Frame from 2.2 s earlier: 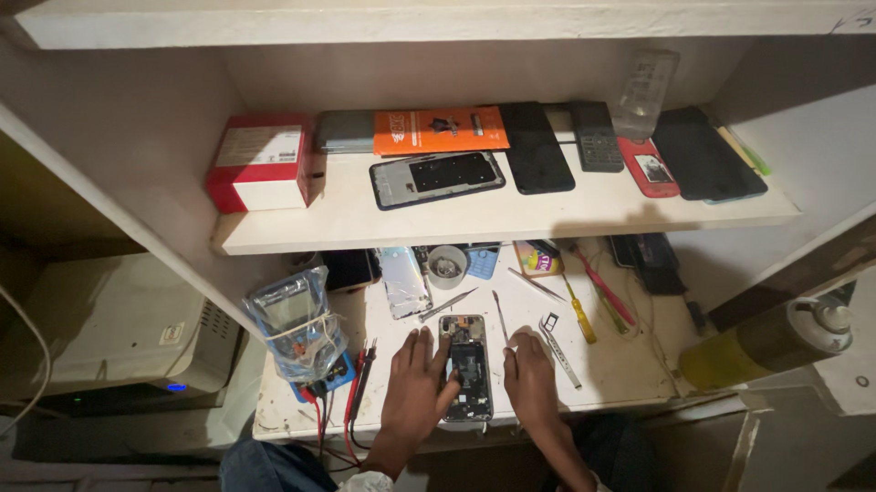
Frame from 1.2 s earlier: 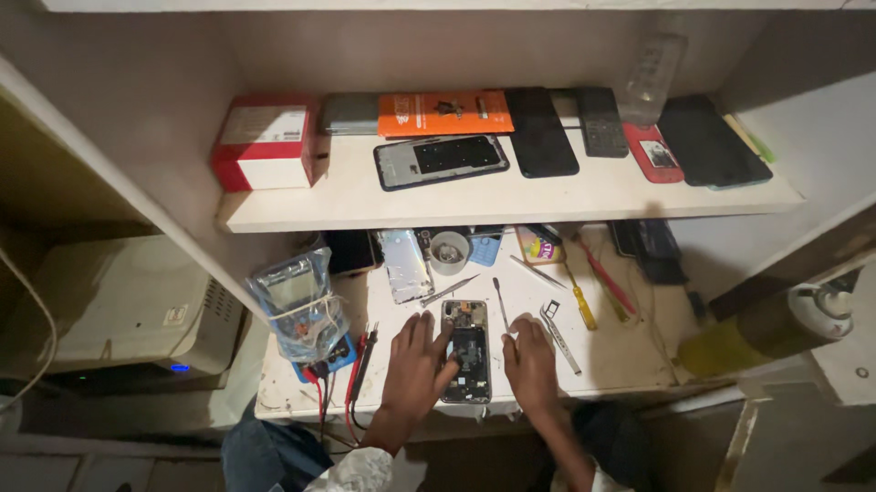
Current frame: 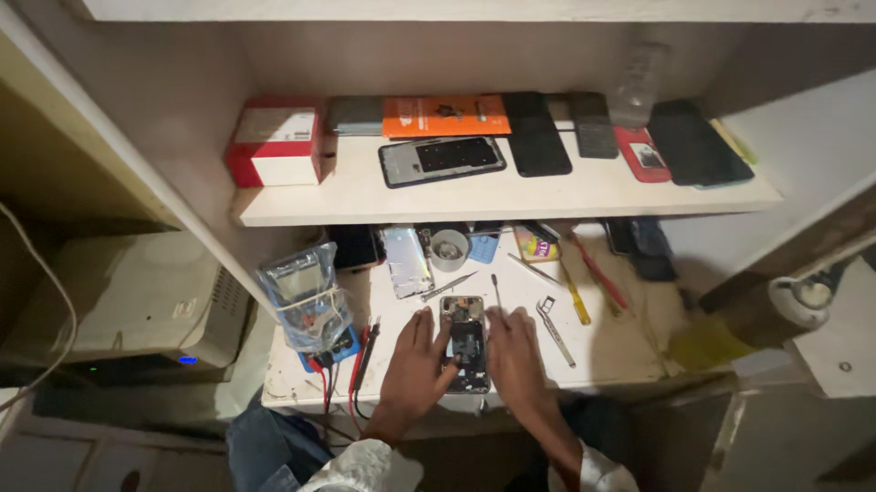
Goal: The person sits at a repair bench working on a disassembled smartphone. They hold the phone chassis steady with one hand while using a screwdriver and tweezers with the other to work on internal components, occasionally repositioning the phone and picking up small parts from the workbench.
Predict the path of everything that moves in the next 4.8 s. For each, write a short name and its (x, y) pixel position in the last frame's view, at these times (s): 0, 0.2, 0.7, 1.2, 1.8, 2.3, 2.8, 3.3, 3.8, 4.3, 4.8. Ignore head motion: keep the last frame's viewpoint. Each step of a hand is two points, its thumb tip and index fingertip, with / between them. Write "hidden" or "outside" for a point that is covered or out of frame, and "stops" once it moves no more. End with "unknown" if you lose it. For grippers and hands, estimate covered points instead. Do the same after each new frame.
left hand: (455, 361)/(445, 316) (455, 358)/(444, 315) (452, 355)/(439, 311) (449, 357)/(437, 312) (451, 353)/(443, 309) (449, 355)/(441, 324) (468, 412)/(466, 358) (482, 408)/(471, 358) (474, 401)/(473, 366) (472, 405)/(474, 364) (456, 389)/(454, 354)
right hand: (493, 337)/(493, 313) (481, 351)/(476, 313) (473, 344)/(471, 310) (471, 348)/(474, 314) (469, 351)/(476, 311) (482, 376)/(477, 339) (479, 406)/(480, 357) (489, 405)/(477, 359) (482, 393)/(478, 349) (492, 379)/(471, 324) (520, 373)/(518, 365)

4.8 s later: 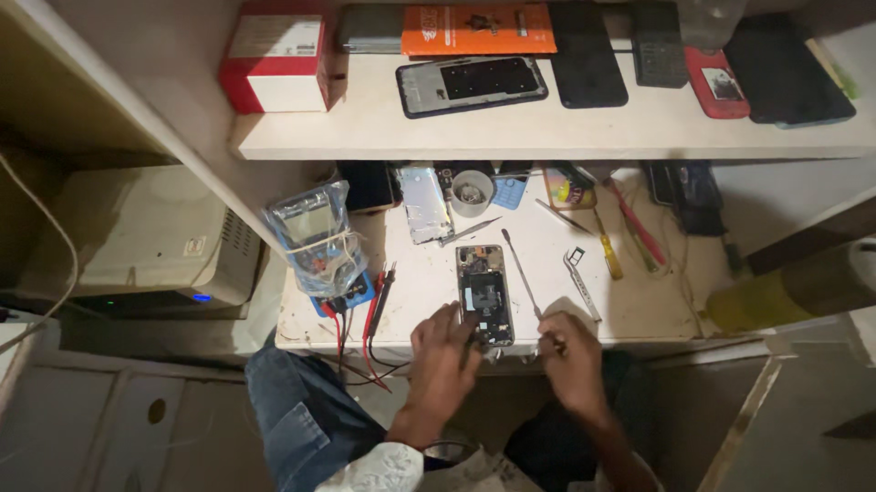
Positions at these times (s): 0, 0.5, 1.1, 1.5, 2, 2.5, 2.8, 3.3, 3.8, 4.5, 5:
left hand: (476, 350)/(475, 313) (473, 351)/(471, 321) (469, 354)/(462, 338) (465, 352)/(465, 332) (469, 360)/(469, 334) (469, 355)/(471, 330) (472, 352)/(470, 328) (471, 348)/(466, 325) (475, 345)/(468, 321) (465, 314)/(448, 272) (468, 310)/(455, 261)
right hand: (546, 336)/(544, 328) (509, 356)/(512, 341) (510, 352)/(513, 342) (507, 361)/(513, 340) (502, 369)/(510, 339) (500, 361)/(506, 347) (502, 363)/(505, 350) (578, 304)/(582, 293) (526, 296)/(537, 284) (529, 286)/(542, 291) (520, 287)/(538, 286)

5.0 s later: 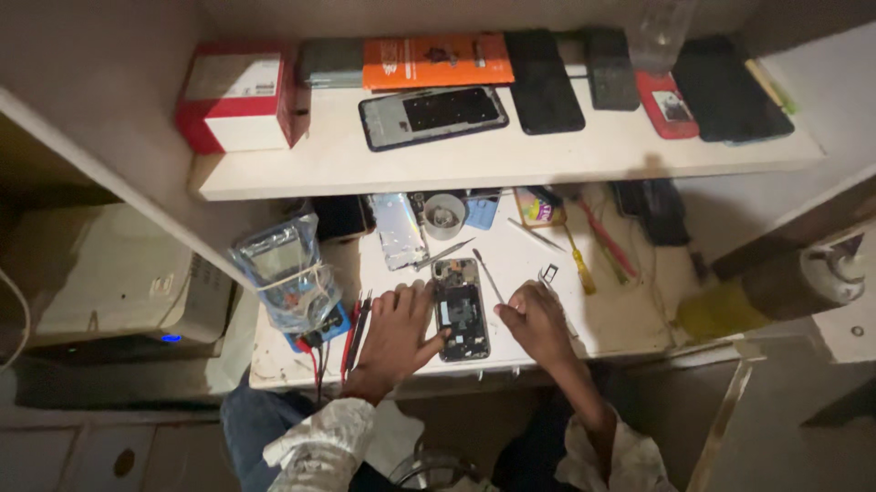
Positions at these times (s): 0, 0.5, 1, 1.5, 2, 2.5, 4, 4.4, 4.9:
straight pointed metal tweezers: (443, 253) (443, 253) (428, 260) (505, 255) (500, 322) (496, 323) (498, 339) (507, 346) (506, 347)
right hand: (498, 306)/(516, 305) (460, 270)/(442, 253) (452, 261)/(440, 253) (514, 241)/(525, 225) (502, 322)/(504, 297) (486, 330)/(498, 310) (502, 341)/(505, 330) (517, 347)/(519, 336) (515, 354)/(518, 337)

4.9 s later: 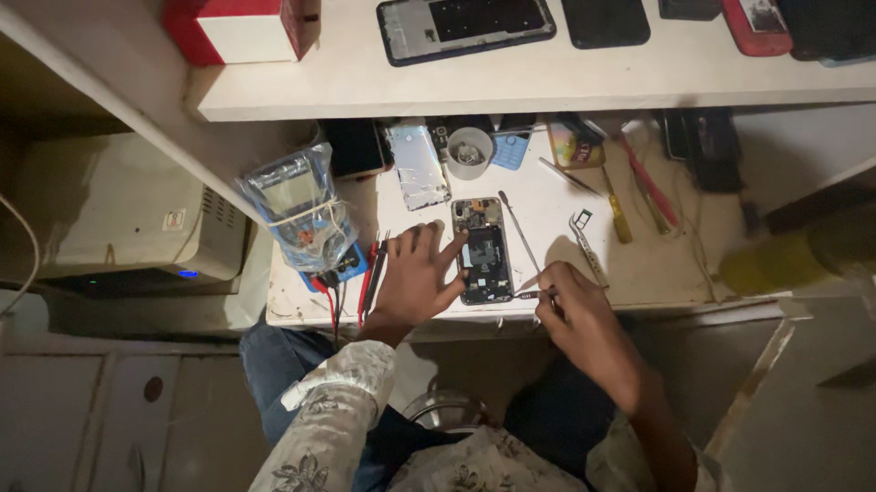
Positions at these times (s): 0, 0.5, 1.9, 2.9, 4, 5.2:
straight pointed metal tweezers: (537, 294) (535, 293) (523, 282) (536, 287) (509, 288) (492, 282)
right hand: (539, 302)/(544, 285) (537, 301)/(546, 287) (520, 285)/(521, 271) (541, 293)/(547, 282) (511, 306)/(512, 289) (495, 296)/(496, 281)

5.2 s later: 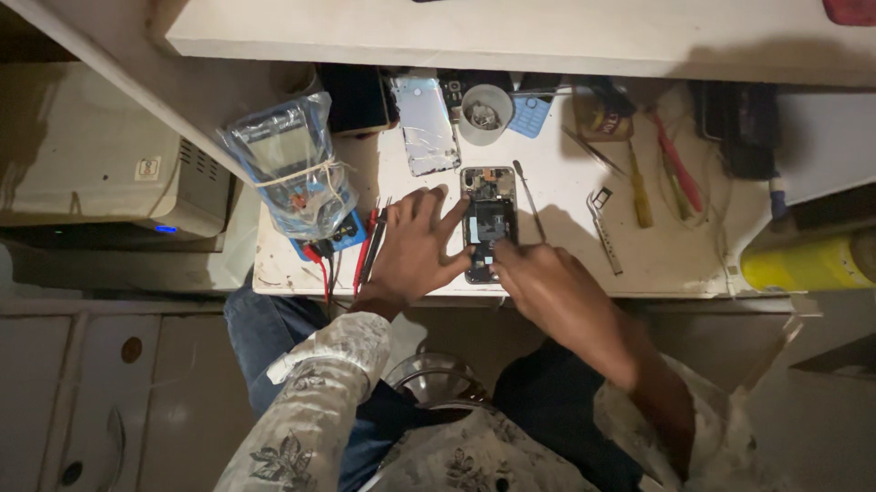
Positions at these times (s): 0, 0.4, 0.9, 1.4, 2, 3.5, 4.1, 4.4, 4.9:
straight pointed metal tweezers: (498, 260) (483, 251) (482, 250) (487, 245) (502, 256) (513, 257) (508, 253) stops
left hand: (471, 255)/(465, 197) (471, 253)/(465, 196) (471, 250)/(465, 194) (473, 251)/(468, 194) (473, 249)/(467, 192) (473, 250)/(467, 194) (475, 261)/(466, 193) (478, 262)/(468, 192) (467, 237)/(467, 192)
right hand: (501, 276)/(503, 259) (519, 293)/(487, 274) (498, 268)/(483, 250) (506, 268)/(485, 246) (506, 267)/(498, 241) (517, 264)/(520, 248) (513, 257)/(516, 243) (513, 257)/(515, 242) (505, 262)/(509, 249)

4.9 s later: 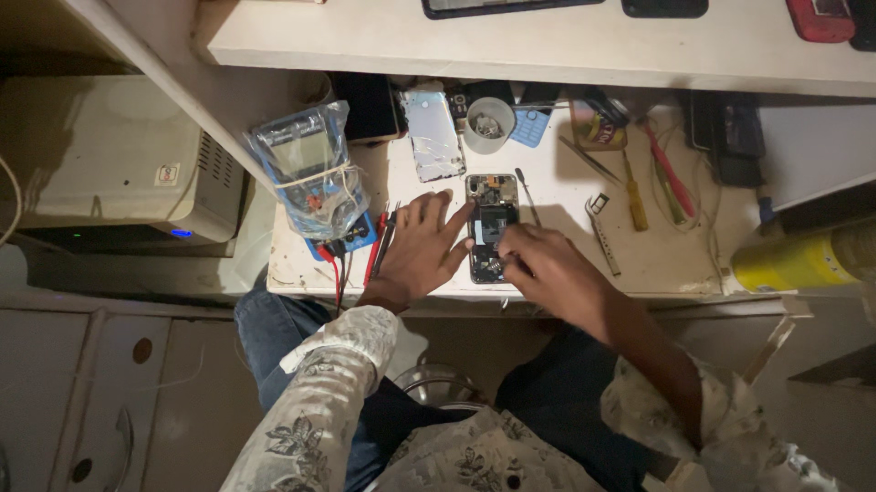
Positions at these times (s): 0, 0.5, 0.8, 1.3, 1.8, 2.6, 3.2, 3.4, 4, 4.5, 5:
opened smartphone chassis: (493, 227) (492, 227) (493, 227) (493, 227) (493, 225) (490, 217) (490, 209) (490, 204) (490, 203) stops
right hand: (506, 267)/(510, 254) (504, 268)/(506, 253) (500, 272)/(504, 257) (499, 275)/(503, 258) (490, 256)/(495, 252) (476, 247)/(480, 241) (475, 244)/(481, 235) (471, 237)/(477, 234) (475, 242)/(475, 233) (467, 258)/(464, 245) (465, 244)/(461, 222)

